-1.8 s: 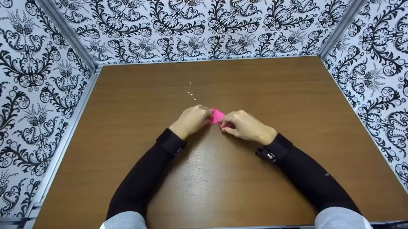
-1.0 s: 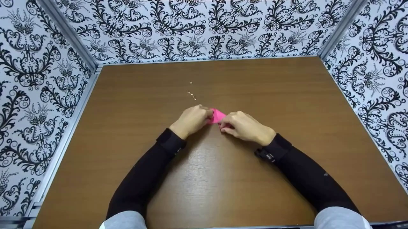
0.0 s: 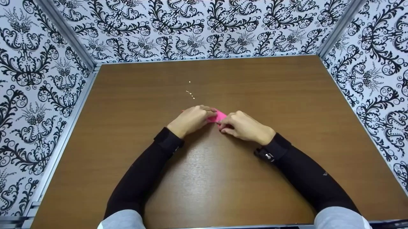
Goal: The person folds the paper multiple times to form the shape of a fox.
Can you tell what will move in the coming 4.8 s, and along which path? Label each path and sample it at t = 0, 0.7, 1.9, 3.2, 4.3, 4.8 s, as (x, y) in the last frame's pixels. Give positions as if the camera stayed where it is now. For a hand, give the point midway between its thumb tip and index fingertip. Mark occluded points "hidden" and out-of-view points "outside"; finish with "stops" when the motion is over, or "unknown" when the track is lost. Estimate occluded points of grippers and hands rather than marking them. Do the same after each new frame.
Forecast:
right hand: (221, 133) (221, 134) (227, 113) (220, 112) (224, 114) (227, 117)

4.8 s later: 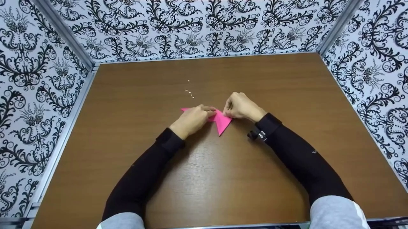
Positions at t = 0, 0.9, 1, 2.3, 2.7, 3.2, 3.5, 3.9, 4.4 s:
left hand: (214, 117) (214, 117) (214, 117) (214, 118) (213, 118) (196, 111) (186, 111) stops
right hand: (227, 115) (234, 120) (234, 120) (221, 117) stops

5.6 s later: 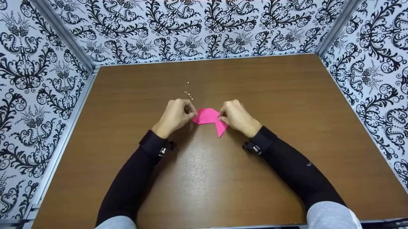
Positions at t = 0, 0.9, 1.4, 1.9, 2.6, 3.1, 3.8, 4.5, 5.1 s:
left hand: (197, 115) (206, 128) (210, 130) (211, 128) (207, 115) (211, 120) (212, 119) (214, 129) (213, 132)

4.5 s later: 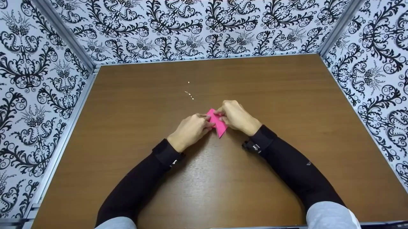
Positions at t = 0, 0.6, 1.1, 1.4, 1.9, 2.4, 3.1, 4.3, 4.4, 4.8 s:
left hand: (214, 129) (213, 132) (214, 134) (216, 134) (216, 135) (216, 134) (210, 126) (209, 118) stops

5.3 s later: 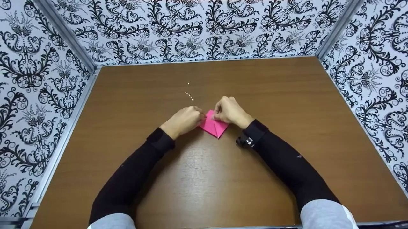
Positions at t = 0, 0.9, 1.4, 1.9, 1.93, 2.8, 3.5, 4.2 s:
left hand: (204, 123) (198, 131) (197, 131) (193, 133) (193, 133) (205, 131) (214, 137) (214, 137)

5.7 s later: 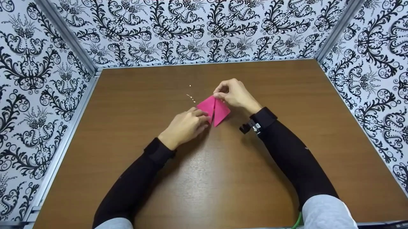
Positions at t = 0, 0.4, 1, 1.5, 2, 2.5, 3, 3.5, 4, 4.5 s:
pink origami paper: (214, 110) (213, 97) (209, 98) (210, 104) (210, 112) stops
left hand: (210, 125) (202, 115) (194, 107) (190, 105) (191, 106) (194, 108) (202, 120) (206, 127) (205, 130) (208, 131)
right hand: (215, 97) (216, 87) (215, 95) (216, 112) (216, 125) (216, 122) (219, 110) (218, 111) (217, 116) (214, 126)

